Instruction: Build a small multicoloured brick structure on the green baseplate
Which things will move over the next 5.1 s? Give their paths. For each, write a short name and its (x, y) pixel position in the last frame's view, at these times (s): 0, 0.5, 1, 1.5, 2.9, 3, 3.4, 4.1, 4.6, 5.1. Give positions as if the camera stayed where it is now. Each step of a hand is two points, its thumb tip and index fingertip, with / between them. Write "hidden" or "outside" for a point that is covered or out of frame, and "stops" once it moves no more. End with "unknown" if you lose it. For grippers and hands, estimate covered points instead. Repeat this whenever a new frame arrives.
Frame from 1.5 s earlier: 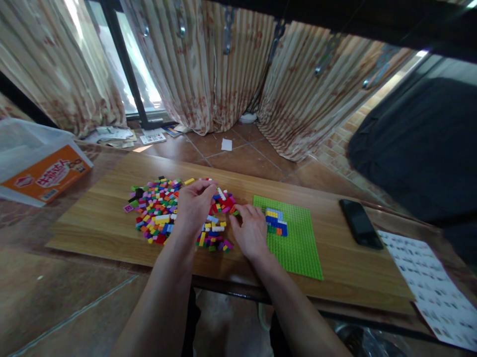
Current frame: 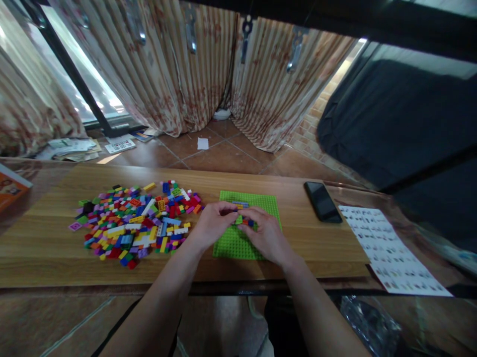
lime green brick: (238, 220) (251, 212) (246, 214) stops
orange brick: hidden hidden hidden hidden (198, 209) (197, 208) (208, 209) (235, 209) (259, 209) (252, 213)
left hand: (239, 216)/(243, 213) (228, 212)/(232, 209) (230, 216)/(233, 211) (231, 216)/(233, 211) (193, 212)/(201, 202) (191, 212)/(199, 202) (195, 211)/(199, 204) (236, 214)/(238, 206) (228, 210)/(231, 205) (229, 212)/(232, 208)
right hand: (240, 226)/(234, 216) (252, 217)/(250, 210) (246, 220)/(245, 210) (247, 208)/(252, 199) (264, 196)/(261, 197) (264, 197)/(260, 197) (261, 199)/(257, 198) (233, 218)/(232, 206) (257, 213)/(257, 209) (253, 215)/(252, 209)

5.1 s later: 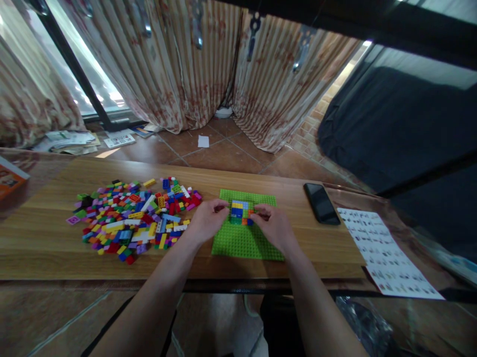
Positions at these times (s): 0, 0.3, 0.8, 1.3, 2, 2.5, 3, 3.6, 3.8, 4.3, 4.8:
long light blue brick: (171, 217) (171, 217) (171, 217) (171, 217) (171, 217) (171, 217) hidden hidden hidden hidden (233, 209)
left hand: (228, 211)/(232, 207) (228, 210)/(231, 207) (227, 211)/(231, 208) (229, 214)/(233, 214) (227, 211)/(232, 208) (225, 200)/(234, 196) (196, 188)/(203, 185) (189, 185)/(194, 181) (192, 186)/(196, 182) (190, 187)/(193, 182) (224, 210)/(232, 210)
right hand: (252, 214)/(252, 209) (257, 208)/(254, 209) (250, 210)/(253, 210) (252, 208)/(252, 213) (255, 202)/(253, 206) (216, 213)/(212, 196) (179, 224)/(175, 223) (184, 224)/(181, 223) (177, 225)/(175, 219) (194, 213)/(188, 211) (240, 211)/(236, 212)

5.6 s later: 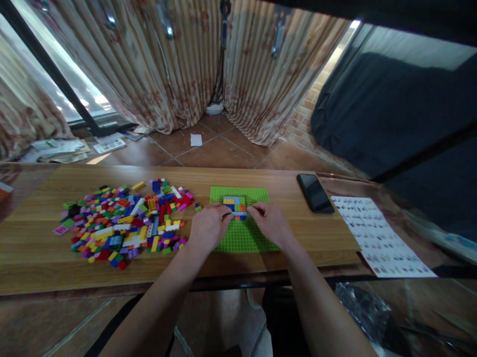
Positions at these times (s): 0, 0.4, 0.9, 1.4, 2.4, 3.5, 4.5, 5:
magenta brick: hidden hidden hidden hidden hidden (188, 238) (210, 209) (214, 211)
left hand: (231, 216)/(231, 216) (230, 216)/(230, 216) (228, 214)/(229, 216) (228, 213)/(230, 217) (201, 201)/(207, 203) (174, 192)/(181, 194) (211, 210)/(209, 217) (209, 208)/(207, 214)
right hand: (249, 208)/(248, 214) (245, 210)/(246, 214) (244, 210)/(246, 215) (243, 210)/(246, 215) (252, 200)/(251, 213) (187, 244)/(187, 239) (208, 217)/(207, 212) (210, 219)/(214, 214)

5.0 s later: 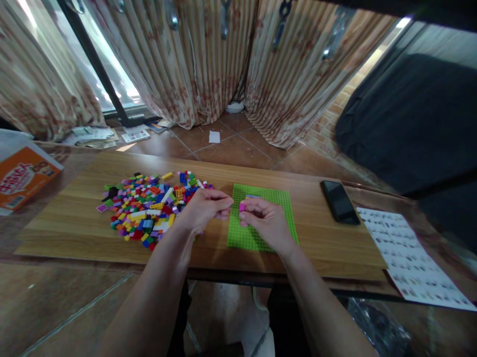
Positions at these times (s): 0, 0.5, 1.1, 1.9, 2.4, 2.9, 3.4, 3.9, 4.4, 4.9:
long light blue brick: (259, 213) (259, 213) (259, 213) (259, 213) (259, 213) (259, 213) (259, 213) (261, 209) (262, 204) (225, 223)
magenta brick: (242, 207) (267, 199) (259, 200) (252, 207) (250, 208) (253, 205) (251, 203) (251, 204) (251, 204) (228, 189)
left hand: (237, 203)/(234, 209) (209, 209)/(210, 211) (224, 202)/(228, 208) (244, 210)/(248, 212) (247, 210)/(249, 210) (252, 208)/(250, 212) (256, 209)/(253, 210) (254, 210)/(251, 210) (254, 208)/(251, 210) (235, 187)/(227, 193)
right hand: (238, 214)/(241, 209) (263, 203)/(265, 196) (263, 202)/(261, 200) (256, 209)/(253, 209) (254, 209)/(252, 209) (278, 204)/(274, 210) (266, 212)/(266, 210) (254, 213)/(251, 213) (265, 205)/(262, 206) (224, 226)/(221, 223)

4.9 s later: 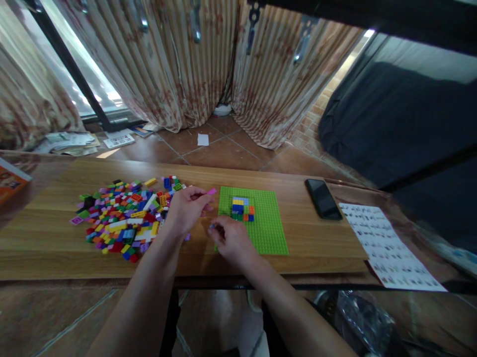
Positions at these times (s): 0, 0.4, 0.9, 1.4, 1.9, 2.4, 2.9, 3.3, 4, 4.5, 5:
long light blue brick: (212, 227) (204, 226) (193, 224) stops
magenta brick: (212, 192) (224, 203) (248, 212) (249, 215) (244, 215) (221, 222) (197, 229) stops
white brick: hidden hidden hidden hidden hidden hidden hidden (135, 224) (198, 211) (247, 216) (248, 215)
left hand: (219, 191)/(212, 197) (224, 206)/(223, 210) (244, 215)/(246, 216) (240, 218)/(242, 214) (235, 208)/(239, 210) (208, 198)/(215, 199) (152, 201)/(161, 200) (131, 228)/(140, 221) (194, 216)/(195, 222) (242, 216)/(245, 221) (238, 215)/(243, 218)
right hand: (210, 230)/(208, 228) (235, 210)/(231, 212) (251, 215)/(247, 214) (253, 217)/(249, 217) (248, 215)/(245, 217) (215, 228)/(209, 228) (207, 224)/(204, 224) (209, 222)/(206, 225) (215, 221)/(209, 220) (252, 217)/(247, 219) (253, 217)/(251, 218)

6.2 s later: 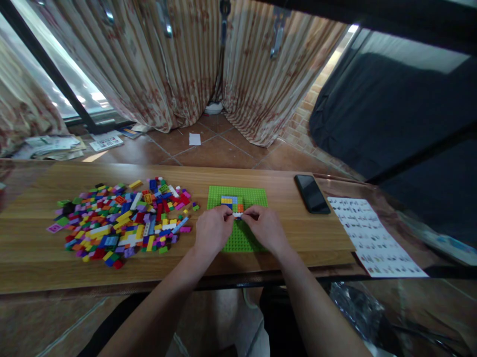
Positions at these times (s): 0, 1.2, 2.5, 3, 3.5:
left hand: (231, 216)/(232, 217) (231, 213)/(233, 212) (215, 212)/(214, 205) (219, 225)/(218, 221) (170, 200)/(177, 204)
right hand: (242, 215)/(241, 217) (242, 209)/(242, 216) (248, 201)/(245, 205) (237, 205)/(239, 204) (235, 204)/(238, 206)

